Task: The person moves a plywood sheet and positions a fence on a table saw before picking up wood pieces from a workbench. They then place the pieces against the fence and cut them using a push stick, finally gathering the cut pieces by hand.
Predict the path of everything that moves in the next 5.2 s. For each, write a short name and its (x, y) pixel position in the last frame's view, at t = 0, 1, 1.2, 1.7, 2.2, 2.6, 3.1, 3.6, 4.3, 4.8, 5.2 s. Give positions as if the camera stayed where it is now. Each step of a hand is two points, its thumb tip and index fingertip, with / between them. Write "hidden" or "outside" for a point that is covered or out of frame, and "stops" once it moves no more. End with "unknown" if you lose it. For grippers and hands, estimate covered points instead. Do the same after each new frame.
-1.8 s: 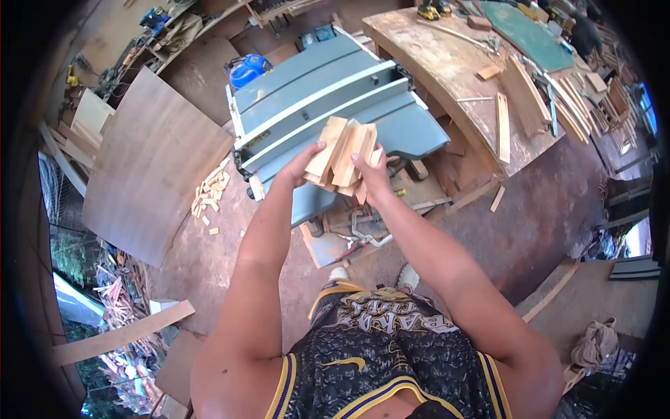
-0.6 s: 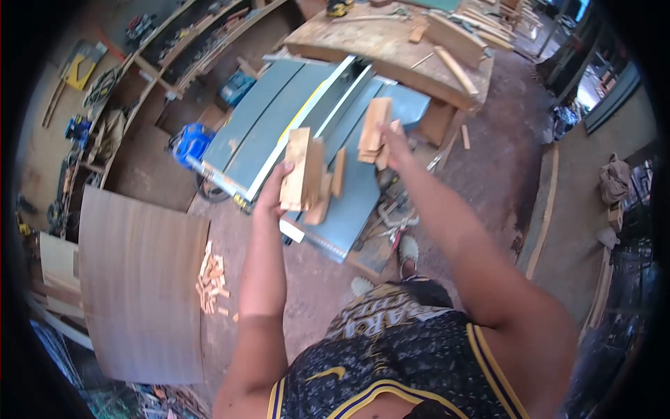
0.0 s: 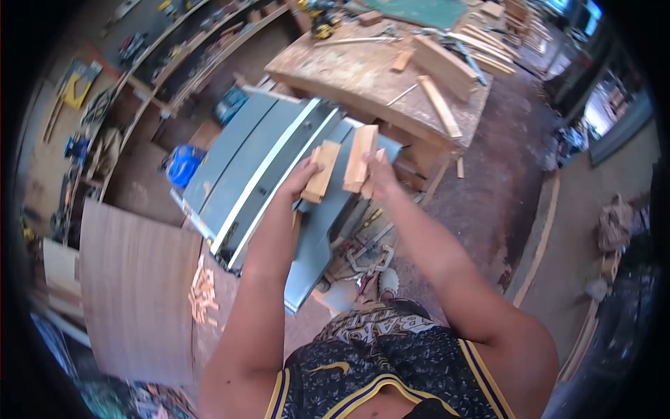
stack of short tan wood slats: (321, 171) (301, 162) stops
stack of short pinkish wood slats: (360, 158) (357, 157) (356, 158) (340, 174) (336, 176) (334, 166) (326, 165) (314, 171) stops
short reddish wood slats: (372, 178) (371, 173) (370, 174) (355, 197) (369, 165) (364, 163) (336, 185) stops
light tan wood slat: (273, 249) (273, 249) (273, 249) (273, 249) (273, 249) (273, 249) (273, 249) (273, 249) (266, 236) (267, 251) (267, 253)
orange-brown wood slat: (296, 233) (296, 233) (296, 233) (296, 233) (296, 233) (296, 233) (296, 233) (296, 233) (278, 245) (296, 251) (272, 270)
left hand: (321, 168)/(324, 160) (331, 177)/(321, 164) (337, 170)/(329, 167) (346, 178)/(340, 166) (338, 183)/(333, 175) (339, 186)/(317, 166) (322, 193)/(308, 168) (278, 263)/(252, 244) (254, 249)/(249, 245) (251, 260)/(254, 260) (248, 258)/(259, 257)
right hand: (362, 155)/(370, 147) (365, 152)/(373, 146) (365, 154)/(375, 149) (354, 167)/(358, 161) (362, 152)/(377, 140) (357, 149)/(373, 139) (347, 174)/(352, 158) (321, 175)/(334, 163) (279, 245)/(270, 238) (295, 248)/(290, 242) (272, 260)/(251, 250)

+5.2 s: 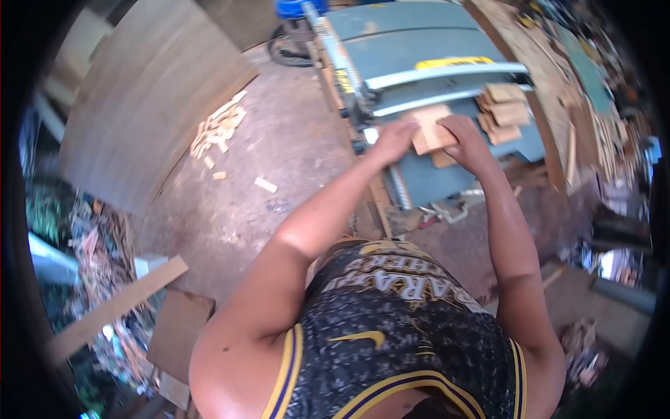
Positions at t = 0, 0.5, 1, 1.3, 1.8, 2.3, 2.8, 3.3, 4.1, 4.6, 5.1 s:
pale wood block: (429, 114) (440, 123) (447, 122) (448, 117) (446, 113) (453, 116) (438, 126) (377, 54) (400, 70) (411, 70) (419, 66)
light tan wood slat: (434, 137) (456, 160) (464, 144) (457, 146) (460, 156) stops
orange-brown wood slat: (444, 158) (441, 161) (447, 143) (439, 146) (457, 133) stops
left hand: (416, 126)/(418, 133) (428, 139)/(427, 118) (430, 131)/(419, 117) (432, 135)/(426, 124) (439, 157)/(446, 143) (436, 139)/(443, 125) (421, 145)/(419, 126) (357, 67)/(361, 56) (379, 76)/(404, 67) (385, 82)/(416, 66) (394, 72)/(409, 66)
right hand: (449, 149)/(443, 124) (466, 175)/(464, 150) (474, 155)/(474, 135) (468, 154)/(464, 133) (469, 170)/(470, 141) (466, 168)/(472, 150) (456, 149)/(463, 141) (415, 131)/(428, 120) (387, 100)/(402, 95) (386, 99)/(390, 98) (382, 98)/(387, 98)

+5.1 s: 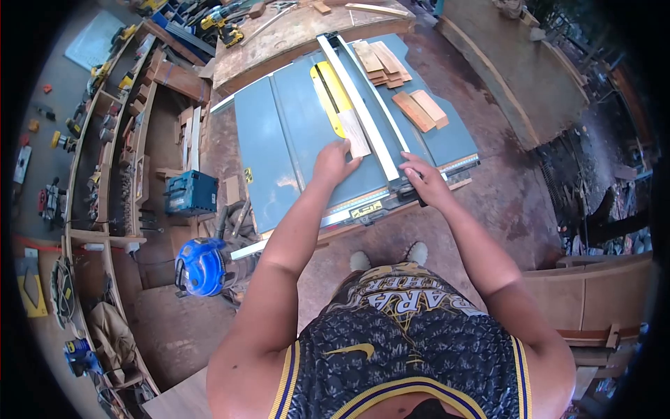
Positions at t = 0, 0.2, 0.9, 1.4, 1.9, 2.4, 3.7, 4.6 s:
pale wood block: (354, 134) (341, 136) (360, 146) (353, 133) hidden hidden (365, 157) hidden
left hand: (359, 160)/(348, 145) (358, 163)/(349, 165) (362, 161)/(351, 141) (356, 146)/(345, 126) (362, 166)/(356, 147) (360, 170)/(359, 156) (372, 179)/(353, 154) (419, 168)/(382, 171)
right hand: (408, 170)/(402, 166) (410, 173)/(405, 168) (409, 174)/(402, 170) (408, 173)/(401, 170) (470, 196)/(470, 195) (466, 205)/(466, 207) (452, 227)/(452, 227) (556, 244)/(554, 244)

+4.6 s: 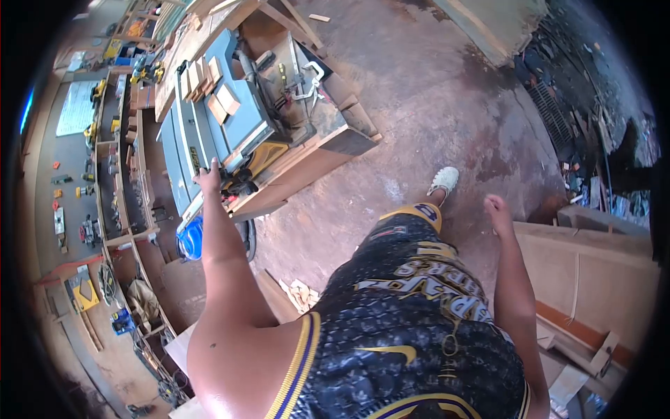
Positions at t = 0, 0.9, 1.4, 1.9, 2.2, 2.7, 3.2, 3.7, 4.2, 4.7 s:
black plastic push stick: hidden hidden hidden (201, 183) (198, 178) (192, 243) (180, 278) (192, 257) (165, 211) (163, 211)
left hand: (216, 160)/(200, 169) (351, 334)/(349, 333) (311, 350)/(314, 349) (283, 349)/(285, 345) (238, 334)/(240, 330) (197, 275)/(199, 272) (168, 238)/(168, 232) (193, 179)/(191, 168) stops
right hand: (486, 200)/(485, 199) (428, 184)/(433, 183) (258, 276)/(260, 270) (209, 208)/(208, 201) (210, 199)/(207, 187) (205, 256)/(203, 242) (204, 305)/(201, 287) (218, 290)/(218, 273) (186, 246)/(181, 225) (182, 243)/(178, 221)

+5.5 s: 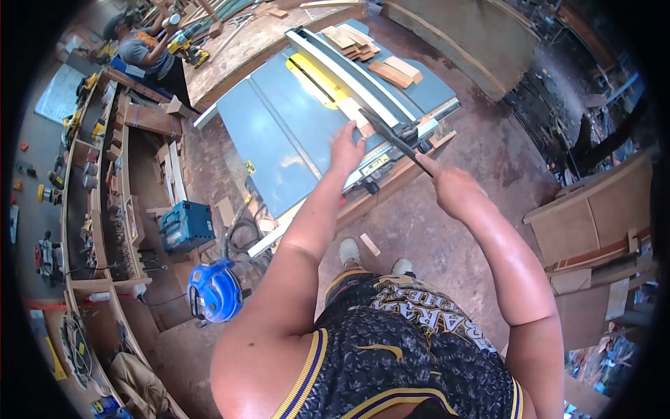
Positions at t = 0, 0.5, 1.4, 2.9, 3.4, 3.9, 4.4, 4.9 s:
pale wood block: (357, 117) (352, 117) (353, 121) (334, 103) (326, 97) (317, 93) (313, 85) (307, 80)
black plastic push stick: (398, 141) (382, 141) (390, 145) (361, 118) (354, 110) (344, 105) (337, 95) (331, 88)
left hand: (362, 140)/(353, 123) (361, 142)/(352, 124) (336, 191)/(334, 189) (342, 240)/(342, 235) (348, 232)/(347, 228) (344, 225)/(344, 222) (345, 208)/(346, 205) (343, 206)/(339, 201)
right hand: (449, 183)/(423, 155) (438, 182)/(416, 155) (441, 180)/(419, 155) (414, 150)/(386, 128) (404, 138)/(376, 115) (390, 130)/(369, 109) (388, 117)/(360, 97) (379, 105)/(350, 89)

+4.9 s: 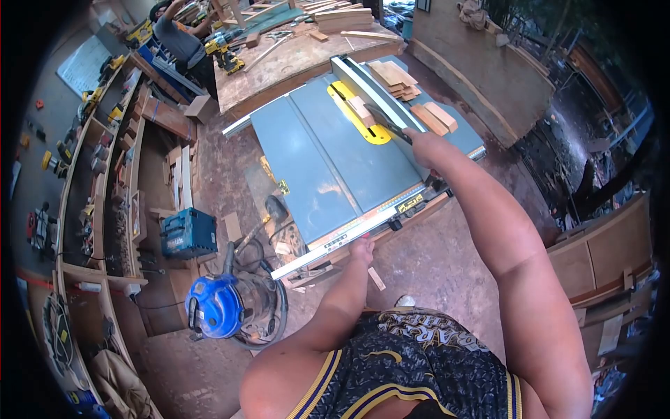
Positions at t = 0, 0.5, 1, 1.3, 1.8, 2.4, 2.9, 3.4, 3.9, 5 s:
pale wood block: (361, 111) (351, 101) (332, 88) (315, 69) hidden hidden hidden hidden hidden hidden
black plastic push stick: (389, 125) (379, 112) (359, 95) (340, 65) (407, 30) (477, 178) (473, 170) (425, 181) (392, 213) (424, 209)
thin wood offcut strip: hidden (360, 123) (360, 123) (360, 123) (360, 123) (360, 123) (360, 123) (367, 131) (327, 188) hidden
left hand: (366, 239)/(363, 234) (367, 241)/(362, 231) (368, 245)/(361, 231) (362, 239)/(360, 235) (361, 244)/(359, 238) (463, 214)/(463, 216) (400, 84)/(393, 71) (395, 87)/(385, 83) (387, 75)/(380, 63) (398, 93)/(388, 77)
right hand: (433, 149)/(405, 129) (420, 133)/(393, 116) (394, 108)/(377, 98) (361, 66)/(349, 54) (431, 64)/(425, 40) (495, 215)/(496, 195) (488, 228)/(491, 209) (453, 233)/(449, 206) (431, 257)/(413, 231) (435, 269)/(442, 252)

